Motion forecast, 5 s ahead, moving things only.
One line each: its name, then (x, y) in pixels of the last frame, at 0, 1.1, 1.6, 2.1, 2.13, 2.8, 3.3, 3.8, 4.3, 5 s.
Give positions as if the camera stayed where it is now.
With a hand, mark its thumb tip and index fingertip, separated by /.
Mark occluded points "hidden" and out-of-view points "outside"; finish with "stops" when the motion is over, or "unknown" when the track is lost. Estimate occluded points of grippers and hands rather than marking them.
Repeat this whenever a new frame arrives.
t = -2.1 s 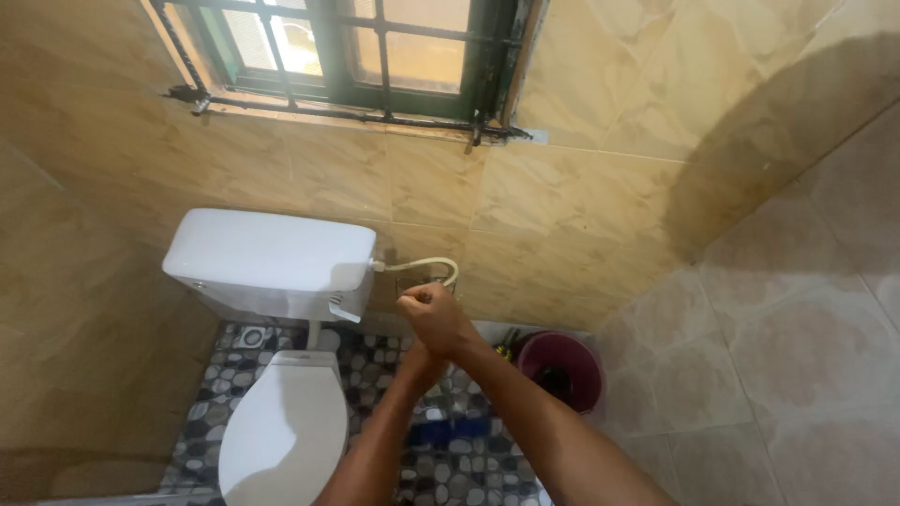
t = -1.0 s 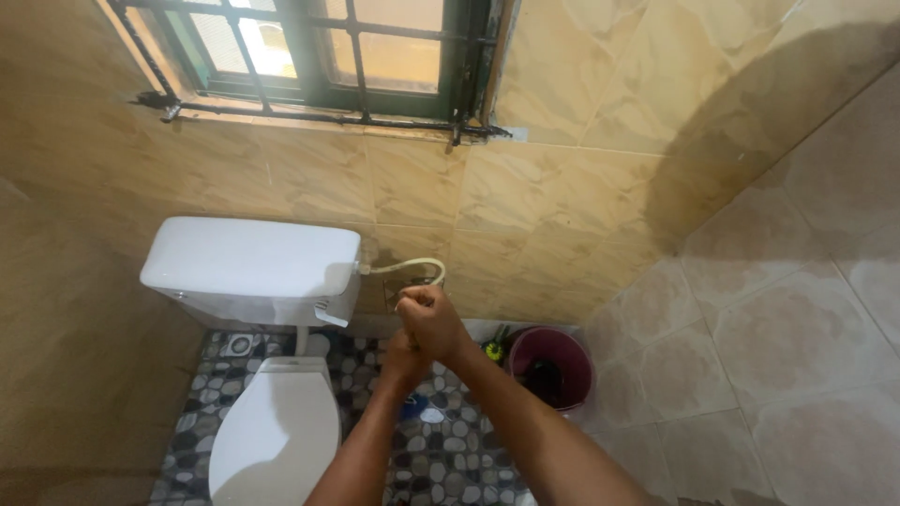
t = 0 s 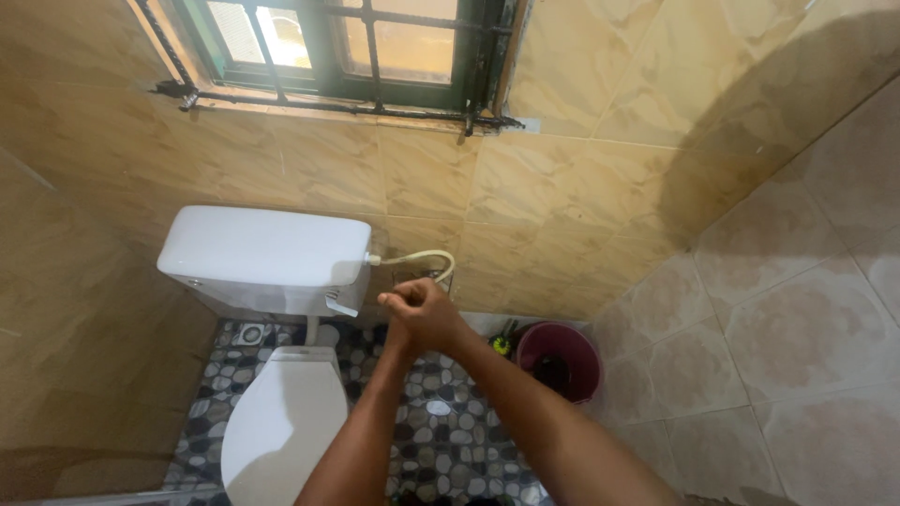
long-handled blue scrub brush: (416, 302) (419, 293) (423, 379) (426, 393) (428, 386) (452, 389) (416, 380) (383, 324) (398, 395) (390, 383)
left hand: (433, 299)/(436, 296) (442, 290)/(439, 280) (441, 319)/(440, 309) (452, 311)/(449, 310) (452, 309)/(449, 310) (469, 324)/(471, 317) (434, 313)/(426, 309) (411, 326)/(406, 317) (414, 336)/(411, 336) (412, 321)/(408, 322)
right hand: (384, 297)/(392, 309) (392, 269)/(419, 287) (381, 291)/(396, 307) (402, 258)/(420, 281) (402, 262)/(416, 279) (419, 283)/(427, 301) (395, 273)/(408, 293) (374, 320)/(384, 325) (347, 292)/(359, 307) (363, 285)/(362, 308)

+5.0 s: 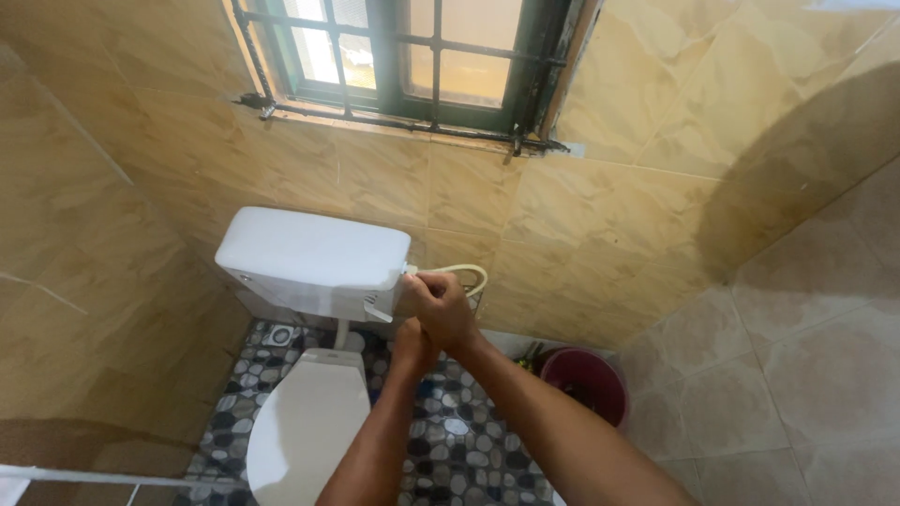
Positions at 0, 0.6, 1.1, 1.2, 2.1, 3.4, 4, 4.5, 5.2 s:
long-handled blue scrub brush: (420, 377) (462, 424) (509, 316) (543, 346) (554, 414) (542, 498) (462, 435) outside outside
left hand: (443, 321)/(439, 323) (463, 349)/(460, 352) (498, 300)/(505, 296) (536, 295)/(516, 287) (529, 338)/(505, 342) (498, 407)/(490, 412) (473, 380)/(442, 378) (458, 433)/(457, 438) (455, 428)/(444, 415)
right hand: (407, 277)/(404, 299) (434, 285)/(452, 310) (500, 290)/(516, 313) (522, 287)/(530, 295) (517, 327)/(539, 349) (466, 386)/(480, 400) (453, 417)/(469, 423) (427, 427)/(444, 443) (432, 490)/(455, 497)

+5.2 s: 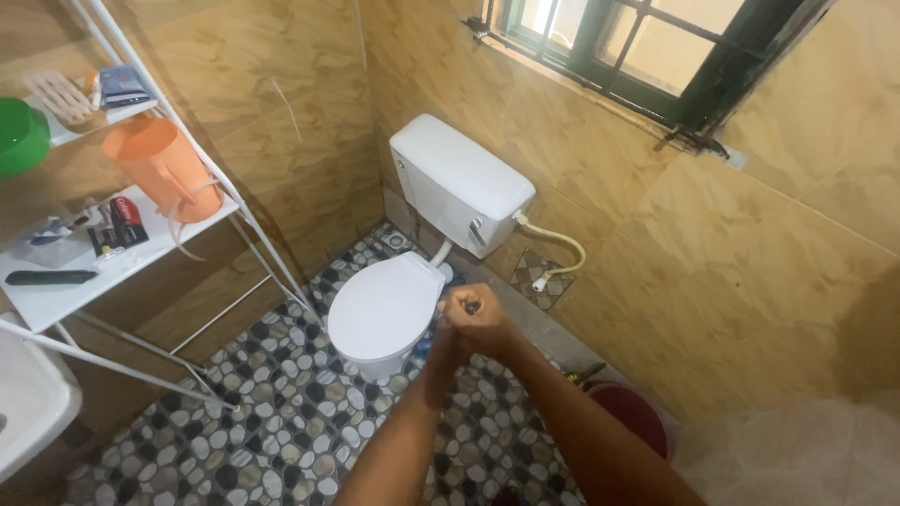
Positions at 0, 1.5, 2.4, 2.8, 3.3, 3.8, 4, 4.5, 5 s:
long-handled blue scrub brush: (433, 342) (533, 342) (573, 323) (587, 366) (557, 356) (521, 399) (516, 414) (488, 354) (461, 407)
left hand: (482, 318)/(478, 307) (588, 322)/(586, 309) (628, 324)/(627, 299) (622, 329)/(627, 320) (577, 319)/(571, 318) (541, 347)/(545, 346) (550, 353)/(546, 356) (519, 322)/(514, 316) (483, 355)/(481, 355)
right hand: (444, 308)/(457, 324) (567, 299)/(588, 315) (611, 283)/(613, 284) (622, 271)/(629, 289) (575, 257)/(584, 280) (532, 287)/(538, 309) (533, 286)/(539, 303) (511, 273)/(510, 277) (456, 287)/(467, 311)

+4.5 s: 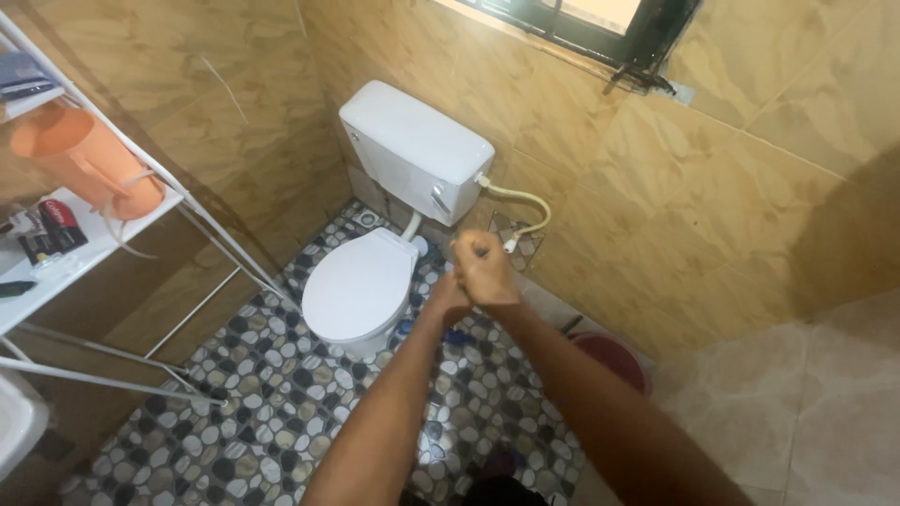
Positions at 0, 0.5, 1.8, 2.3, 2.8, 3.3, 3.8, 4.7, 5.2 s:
long-handled blue scrub brush: (447, 326) (422, 382) (326, 429) (292, 442) (319, 505) outside (422, 481) (192, 451) (137, 381)
left hand: (480, 290)/(476, 285) (445, 327)/(445, 327) (368, 350)/(366, 342) (333, 346)/(327, 328) (349, 404)/(344, 390) (400, 403)/(389, 406) (447, 395)/(439, 376) (265, 318)/(272, 323) (204, 283)/(213, 278)
right hand: (458, 241)/(456, 245) (398, 262)/(412, 286) (267, 312)/(278, 341) (200, 336)/(227, 367) (243, 425)/(262, 442) (321, 384)/(338, 415) (375, 396)/(394, 421) (107, 270)/(148, 315) outside/(28, 279)

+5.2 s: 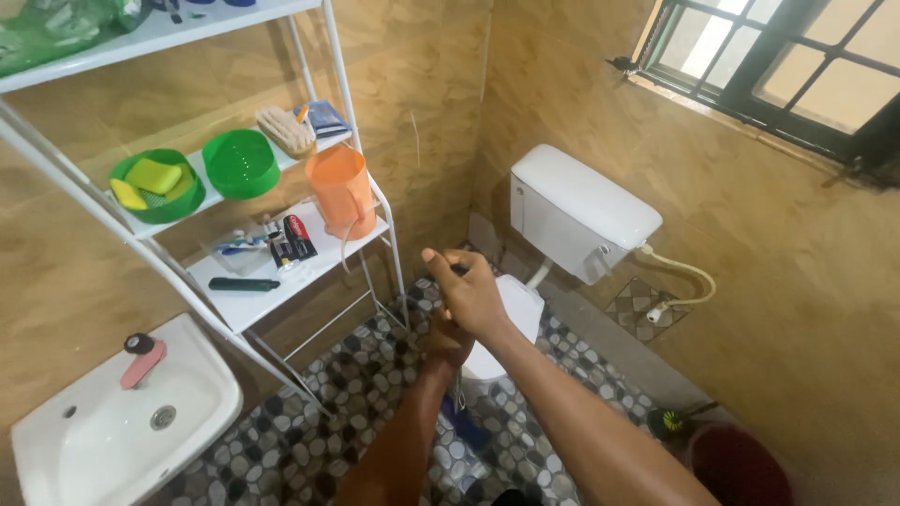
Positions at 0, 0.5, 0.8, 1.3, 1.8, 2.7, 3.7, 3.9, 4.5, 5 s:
long-handled blue scrub brush: (458, 387) (450, 323) (454, 202) (462, 158) (444, 189) (460, 145) (474, 166) (482, 168) (472, 159) (479, 161)
left hand: (483, 309)/(475, 305) (471, 250)/(462, 244) (469, 233)/(458, 225) (473, 193)/(465, 177) (456, 206)/(463, 200) (482, 124)/(477, 115) (489, 174)/(495, 159) (494, 175)/(492, 170) (493, 154)/(490, 161) (494, 150)/(502, 155)
right hand: (428, 252)/(446, 291) (428, 193)/(449, 221) (437, 162)/(451, 187) (448, 113)/(456, 142) (429, 70)/(435, 97) (449, 55)/(452, 77) (456, 85)/(467, 97) (465, 93)/(472, 101) (473, 90)/(477, 99) (474, 94)/(477, 104)

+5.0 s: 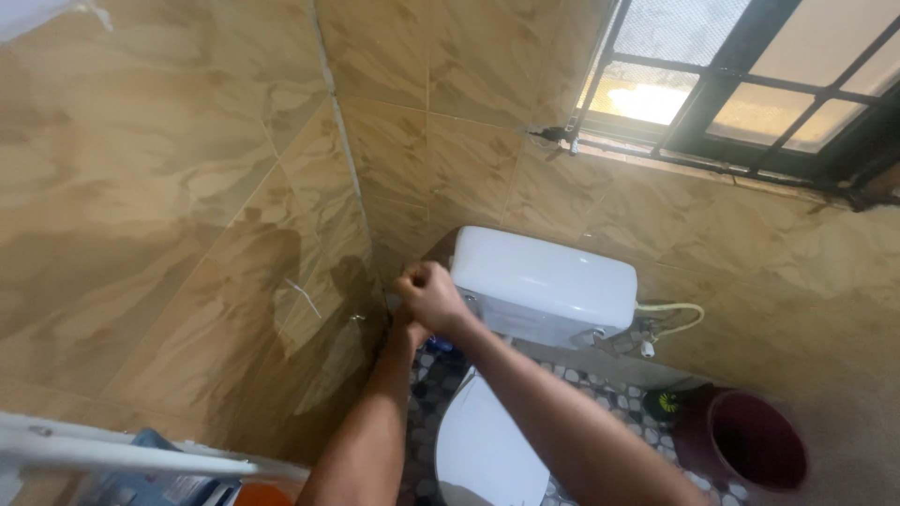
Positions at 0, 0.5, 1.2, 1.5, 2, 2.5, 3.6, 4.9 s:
long-handled blue scrub brush: (433, 340) (425, 362) (409, 346) (406, 359) (407, 373) (415, 371) (414, 391) (430, 383)
left hand: (428, 288)/(436, 283) (439, 308)/(431, 307) (420, 294)/(412, 287) (406, 312)/(393, 297) (414, 308)/(402, 304) (424, 312)/(417, 312) (405, 329)/(394, 331) (435, 332)/(426, 332)
right hand: (400, 283)/(413, 297) (405, 257)/(417, 276) (381, 268)/(388, 285) (362, 285)/(377, 303) (363, 270)/(371, 287) (380, 266)/(394, 305) (364, 313)/(379, 337) (387, 327)/(398, 342)

